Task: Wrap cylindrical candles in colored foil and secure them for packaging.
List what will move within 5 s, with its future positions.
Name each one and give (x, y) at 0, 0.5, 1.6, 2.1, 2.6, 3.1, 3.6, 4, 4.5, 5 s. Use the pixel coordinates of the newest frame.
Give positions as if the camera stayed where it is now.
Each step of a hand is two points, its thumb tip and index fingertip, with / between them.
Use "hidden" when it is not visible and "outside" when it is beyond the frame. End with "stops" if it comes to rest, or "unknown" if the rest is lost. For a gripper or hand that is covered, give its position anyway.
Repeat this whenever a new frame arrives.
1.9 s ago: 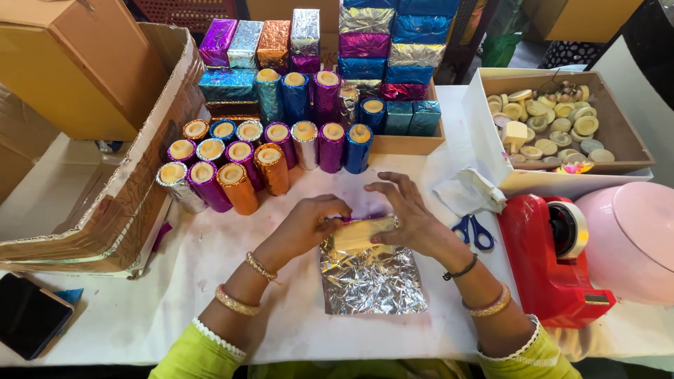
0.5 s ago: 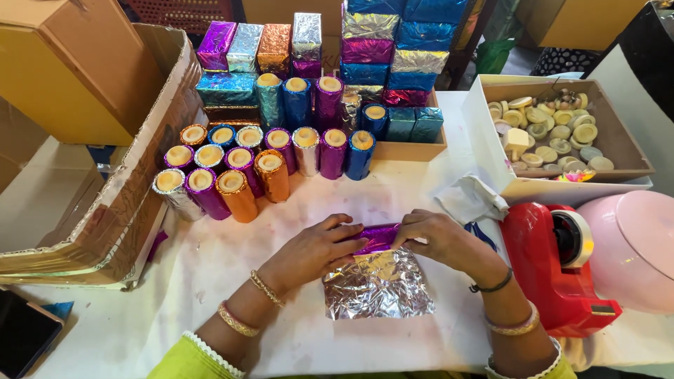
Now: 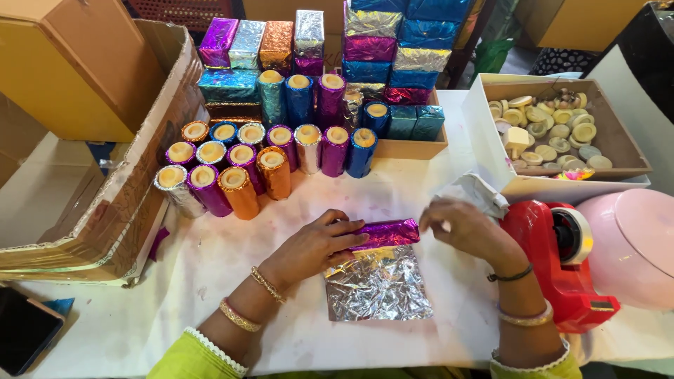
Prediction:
cylindrical candle with purple foil wrapper: (374, 238) (374, 240) (373, 241) (376, 247) (377, 248) stops
left hand: (351, 259)/(364, 239) (352, 262)/(372, 235) (354, 258)/(360, 231) (348, 270)/(359, 261) (344, 276)/(359, 267) (343, 279)/(363, 268) (344, 282)/(358, 276) (346, 280)/(364, 271) (352, 276)/(358, 266) (351, 273)/(365, 259)
right hand: (432, 237)/(424, 236) (385, 249)/(380, 229) (387, 255)/(381, 220) (393, 264)/(387, 234) (397, 265)/(391, 239) (410, 326)/(396, 300) (407, 301)/(411, 291) (407, 317)/(410, 306) (398, 264)/(385, 229) (398, 267)/(390, 234)

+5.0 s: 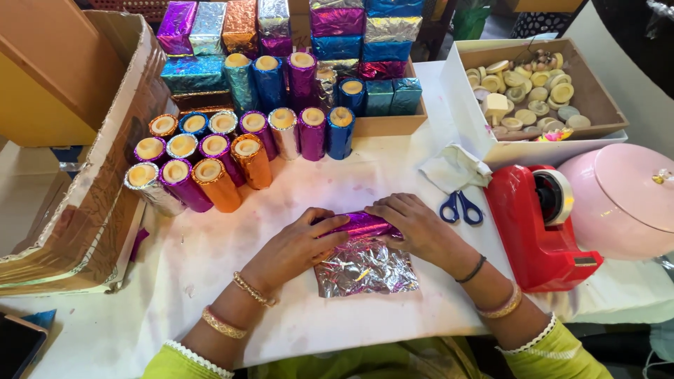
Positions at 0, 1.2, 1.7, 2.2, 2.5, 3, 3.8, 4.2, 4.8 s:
cylindrical candle with purple foil wrapper: (359, 228) (357, 226) (351, 230) (355, 226) (360, 226) (360, 225) (358, 227) (358, 235) (363, 242)
left hand: (333, 253)/(345, 237) (334, 264)/(348, 239) (349, 297)/(356, 282) (344, 244)/(340, 234) (343, 232)/(337, 222) (340, 225)/(335, 216) (342, 237)/(334, 211) (335, 248)/(325, 239) (328, 256)/(348, 237)
right hand: (380, 242)/(369, 209) (383, 235)/(372, 221) (388, 235)/(374, 223) (388, 244)/(369, 222) (386, 271)/(370, 220) (380, 232)/(376, 217) (388, 224)/(385, 213) (387, 237)/(385, 226) (388, 231)/(389, 222)

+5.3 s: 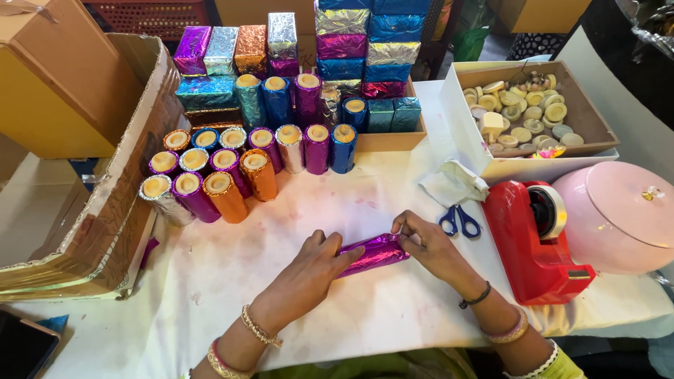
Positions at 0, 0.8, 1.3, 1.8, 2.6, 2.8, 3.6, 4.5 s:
cylindrical candle with purple foil wrapper: (365, 256) (351, 262) (363, 260) (369, 255) stops
strip of clear tape: hidden hidden hidden hidden (560, 253) (567, 258) (579, 276) (556, 301)
left hand: (327, 272)/(360, 248) (331, 267)/(346, 252) (341, 280)/(355, 252) (336, 279)/(355, 252) (342, 274)/(356, 250) stops
right hand: (402, 240)/(397, 232) (378, 271)/(368, 249) (380, 271)/(370, 248) (526, 253)/(527, 238) (568, 261)/(569, 257) (572, 265)/(576, 261) (591, 282)/(595, 280) (565, 295)/(570, 297)

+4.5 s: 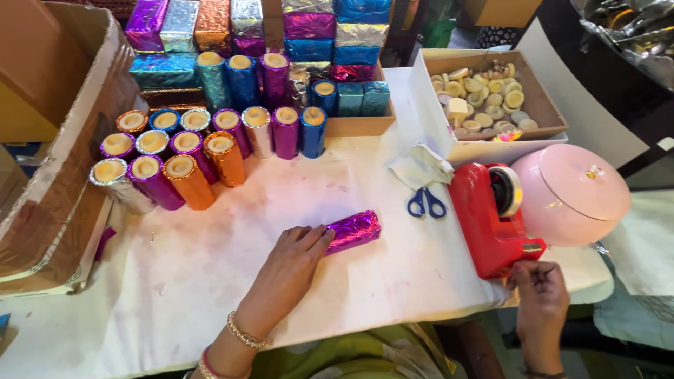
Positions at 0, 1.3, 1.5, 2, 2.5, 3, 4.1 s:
cylindrical candle with purple foil wrapper: (343, 234) (336, 238) (338, 238) (340, 233) (337, 233) (337, 204) (333, 169)
strip of clear tape: (511, 275) (331, 224) (331, 224) hidden hidden hidden hidden
left hand: (313, 257)/(328, 232) (309, 260)/(326, 233) (309, 261)/(327, 234) (309, 262)/(326, 234) (318, 255)/(323, 218) (332, 228)/(326, 184) (325, 161)/(326, 147)
right hand: (519, 269)/(522, 270) (334, 224)/(341, 219) (332, 224)/(338, 213) (346, 207)/(351, 189) (375, 183)/(373, 178) (367, 172)/(369, 158) (333, 184)/(337, 146)

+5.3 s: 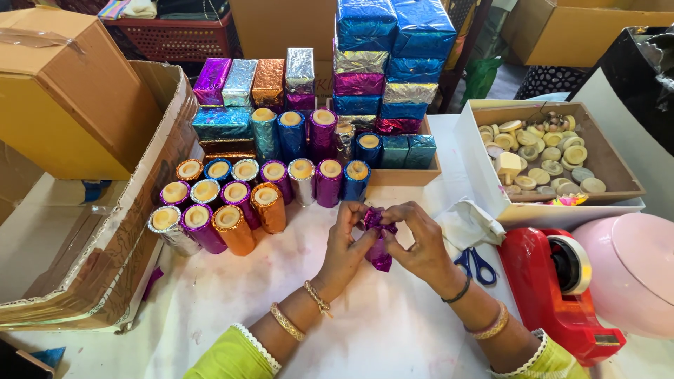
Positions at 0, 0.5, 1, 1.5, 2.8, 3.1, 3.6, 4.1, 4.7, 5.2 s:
left hand: (375, 231)/(366, 213) (381, 234)/(376, 221) (384, 235)/(371, 223) (383, 235)/(371, 224) (382, 236)/(373, 224) (381, 235)/(374, 225) (381, 237)/(374, 224) (381, 236)/(373, 224) (380, 237)/(373, 223) (383, 236)/(370, 217)

